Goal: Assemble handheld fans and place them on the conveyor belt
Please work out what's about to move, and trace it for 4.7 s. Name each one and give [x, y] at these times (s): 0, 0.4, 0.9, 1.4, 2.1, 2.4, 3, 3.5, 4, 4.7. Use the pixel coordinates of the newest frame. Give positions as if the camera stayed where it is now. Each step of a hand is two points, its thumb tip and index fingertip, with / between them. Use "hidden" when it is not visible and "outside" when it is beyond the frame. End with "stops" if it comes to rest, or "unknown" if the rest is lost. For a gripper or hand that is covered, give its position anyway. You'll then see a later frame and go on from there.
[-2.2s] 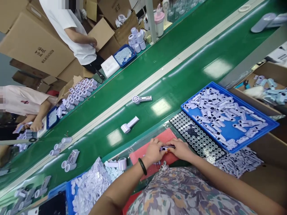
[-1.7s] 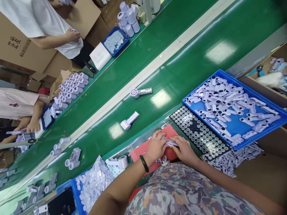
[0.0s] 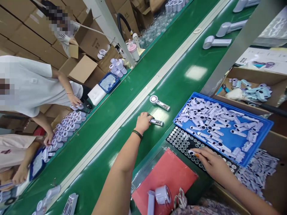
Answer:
lavender handheld fan: [153, 121] [170, 121] stops
lavender handheld fan: [134, 143] [137, 138] [170, 154] [169, 166] [170, 169] [173, 171] [174, 177] [146, 146] [143, 173] [143, 173]
round lavender fan head: [163, 195] [163, 195] [163, 195] [163, 195] [163, 195] [163, 195] [163, 195] [163, 195] [163, 195] [164, 208]
handle cover with black oval: [194, 153] [189, 167] [183, 163] [173, 173] [175, 170] [178, 171] [178, 173] hidden hidden hidden
left hand: [150, 124]/[154, 116] [137, 148]/[133, 143] [173, 174]/[167, 165] [179, 178]/[174, 170] [175, 174]/[174, 168] [173, 173]/[176, 172] [174, 175]/[176, 173] [143, 139]/[146, 136] outside/[151, 207] outside/[154, 213]
right hand: [196, 154]/[191, 151] [192, 169]/[190, 167] [188, 163]/[187, 161] [176, 173]/[176, 175] [179, 169]/[176, 162] [179, 172]/[176, 167] [179, 172]/[175, 168] [180, 204]/[173, 191] outside outside/[171, 214]

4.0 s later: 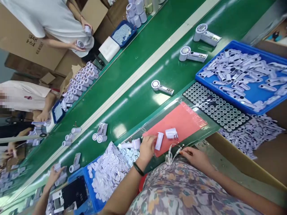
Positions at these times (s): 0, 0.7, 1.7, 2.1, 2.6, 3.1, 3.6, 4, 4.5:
lavender fan handle: [159, 141] [161, 137] [158, 127] [155, 127] [156, 125] [157, 124] [160, 123] [162, 123] [162, 126]
left hand: [155, 142]/[158, 138] [162, 137]/[162, 138] [162, 127]/[159, 124] [159, 129]/[158, 126] [159, 127]/[154, 120] [160, 126]/[152, 118] [165, 123]/[155, 113] [165, 126]/[158, 114] [167, 130]/[160, 119]
right hand: [181, 152]/[182, 154] [174, 145]/[174, 143] [173, 136]/[172, 129] [173, 135]/[172, 133] [172, 133]/[168, 133] [170, 133]/[168, 132] [168, 132]/[169, 132] [171, 131]/[171, 129] [175, 133]/[170, 123]

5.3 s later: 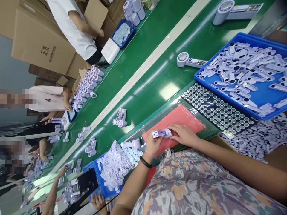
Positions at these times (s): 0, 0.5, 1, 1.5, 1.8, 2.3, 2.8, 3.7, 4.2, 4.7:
lavender fan handle: [158, 134] [162, 135] [167, 133] [164, 133] [162, 132] [164, 134] [164, 137] [166, 134] [162, 130] [159, 136]
left hand: [163, 136]/[162, 132] [163, 137]/[164, 133] [166, 136]/[167, 133] [166, 135]/[166, 132] [166, 135]/[165, 133] [168, 134]/[168, 132] [165, 137]/[166, 135] [165, 135]/[166, 133] [164, 134]/[163, 132] [164, 134]/[164, 132]

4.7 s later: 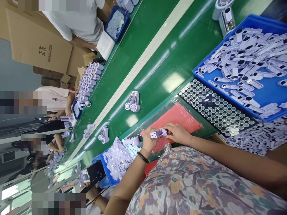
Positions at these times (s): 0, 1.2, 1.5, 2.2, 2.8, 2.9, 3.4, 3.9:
lavender fan handle: [155, 135] [158, 134] [144, 122] [99, 78] [100, 78] [100, 78] [98, 78] [98, 82]
round lavender fan head: [164, 133] [158, 138] [142, 128] [104, 80] [105, 79] [105, 79] [104, 81] [103, 83]
lavender fan with loose wires: [132, 141] [131, 145] [126, 138] [106, 88] [106, 84] [106, 84] [103, 85] [104, 89]
left hand: [160, 133]/[160, 131] [139, 144]/[137, 143] [134, 140]/[131, 137] [111, 92]/[107, 89] [110, 89]/[106, 84] [110, 89]/[106, 84] [110, 88]/[104, 83] [109, 90]/[102, 88]
right hand: [167, 136]/[162, 128] [166, 136]/[163, 130] [151, 128]/[151, 123] [113, 81]/[110, 76] [112, 80]/[108, 76] [112, 81]/[108, 76] [111, 83]/[106, 78] [111, 84]/[106, 80]

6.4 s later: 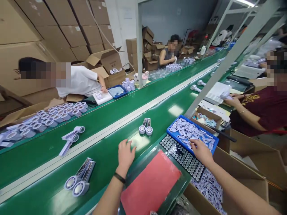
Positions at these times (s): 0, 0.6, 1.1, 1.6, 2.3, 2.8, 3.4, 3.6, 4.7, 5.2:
lavender handheld fan: [149, 127] [152, 124] [159, 134] [155, 171] [159, 172] [160, 172] [160, 170] [161, 170] [154, 125] [154, 125]
lavender handheld fan: [143, 127] [143, 127] [143, 127] [143, 127] [143, 127] [143, 127] [143, 127] [143, 127] [153, 149] [154, 183]
handle cover with black oval: [191, 144] [177, 156] [165, 167] [161, 167] [162, 170] [162, 172] [161, 171] [161, 171] hidden hidden
handle cover with black oval: hidden hidden hidden hidden hidden hidden hidden hidden [175, 146] [161, 175]
left hand: [135, 146]/[132, 142] [156, 127]/[151, 124] [156, 133]/[156, 132] [156, 173]/[156, 168] [160, 174]/[161, 170] [161, 175]/[161, 169] [159, 173]/[161, 170] [159, 179]/[159, 170] [157, 140]/[157, 135] [166, 179]/[161, 172]

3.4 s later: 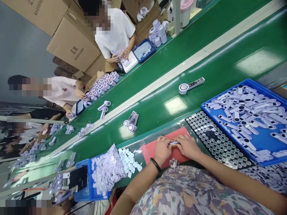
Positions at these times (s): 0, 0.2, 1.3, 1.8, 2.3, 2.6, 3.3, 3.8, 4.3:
lavender handheld fan: [172, 144] [172, 144] [174, 99] stops
lavender handheld fan: [191, 85] [191, 85] [180, 117] [171, 146] [175, 145] [174, 147] [174, 146] [173, 147] [174, 148]
handle cover with black oval: hidden hidden [201, 127] [173, 146] [178, 146] stops
left hand: [172, 144]/[175, 143] [171, 149]/[173, 142] [177, 115]/[180, 110] [177, 152]/[174, 144] [175, 148]/[175, 147] [175, 149]/[175, 147] [176, 149]/[176, 146] [175, 149]/[175, 148] [173, 151]/[176, 149]
right hand: [177, 144]/[174, 141] [178, 145]/[174, 140] [206, 129]/[201, 127] [177, 145]/[177, 146] [177, 144]/[177, 141] [179, 149]/[175, 144] [181, 149]/[176, 144] [178, 148]/[176, 147] [177, 149]/[174, 146]

